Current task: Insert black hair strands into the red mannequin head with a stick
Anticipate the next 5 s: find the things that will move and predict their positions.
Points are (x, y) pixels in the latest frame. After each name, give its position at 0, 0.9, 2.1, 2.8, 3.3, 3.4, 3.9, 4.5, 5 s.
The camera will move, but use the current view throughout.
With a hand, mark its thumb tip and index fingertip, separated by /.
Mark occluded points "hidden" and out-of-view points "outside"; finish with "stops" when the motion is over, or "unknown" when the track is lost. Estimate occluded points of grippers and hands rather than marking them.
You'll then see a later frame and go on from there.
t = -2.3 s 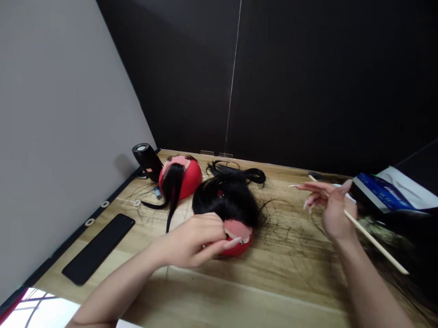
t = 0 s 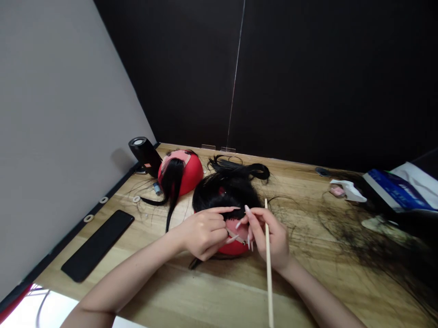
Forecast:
long wooden stick: (268, 262) (277, 262) (245, 243) (258, 244) (268, 190) (267, 180) (244, 183) (338, 200) (292, 217)
left hand: (228, 238)/(218, 247) (226, 240)/(216, 248) (226, 240)/(215, 248) (223, 239)/(210, 246) (231, 248)/(214, 252) (231, 248)/(215, 254) (222, 246)/(218, 253) stops
right hand: (247, 216)/(244, 218) (240, 220)/(243, 210) (228, 221)/(235, 214) (231, 215)/(240, 205) (243, 172)/(249, 162) (243, 166)/(248, 157) (238, 179)/(242, 173) (304, 192)/(291, 199) (250, 216)/(246, 221)

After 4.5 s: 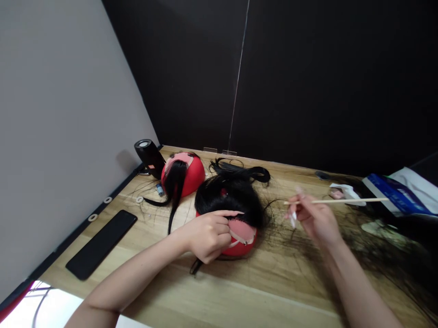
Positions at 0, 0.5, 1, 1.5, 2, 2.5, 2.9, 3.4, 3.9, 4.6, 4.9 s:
long wooden stick: (335, 201) (292, 217) (294, 220) (296, 230) (294, 227) (287, 215) (281, 208) (281, 207) (282, 206) (279, 204) (278, 204)
thin lock of black hair: (196, 266) (197, 267) (197, 264) (197, 263) (198, 264) (198, 263) (200, 264) (184, 239) (186, 240) stops
left hand: (223, 244)/(219, 251) (225, 243)/(220, 249) (226, 242)/(220, 248) (226, 241)/(220, 248) (228, 241)/(222, 248) (227, 241)/(223, 248) (230, 239)/(224, 246) (236, 227)/(234, 232) (233, 227)/(235, 231) (258, 265)/(249, 266) (261, 267)/(243, 272)
right hand: (303, 193)/(290, 201) (251, 215)/(248, 221) (247, 219)/(244, 224) (248, 222)/(244, 226) (247, 220)/(244, 228) (247, 216)/(246, 223) (257, 207)/(244, 218) stops

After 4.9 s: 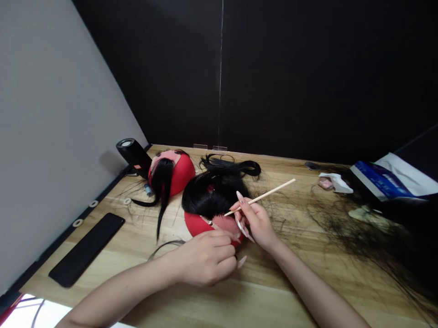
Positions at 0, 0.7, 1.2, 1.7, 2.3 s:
long wooden stick: (260, 197) (256, 198) (257, 198) (259, 203) (262, 208)

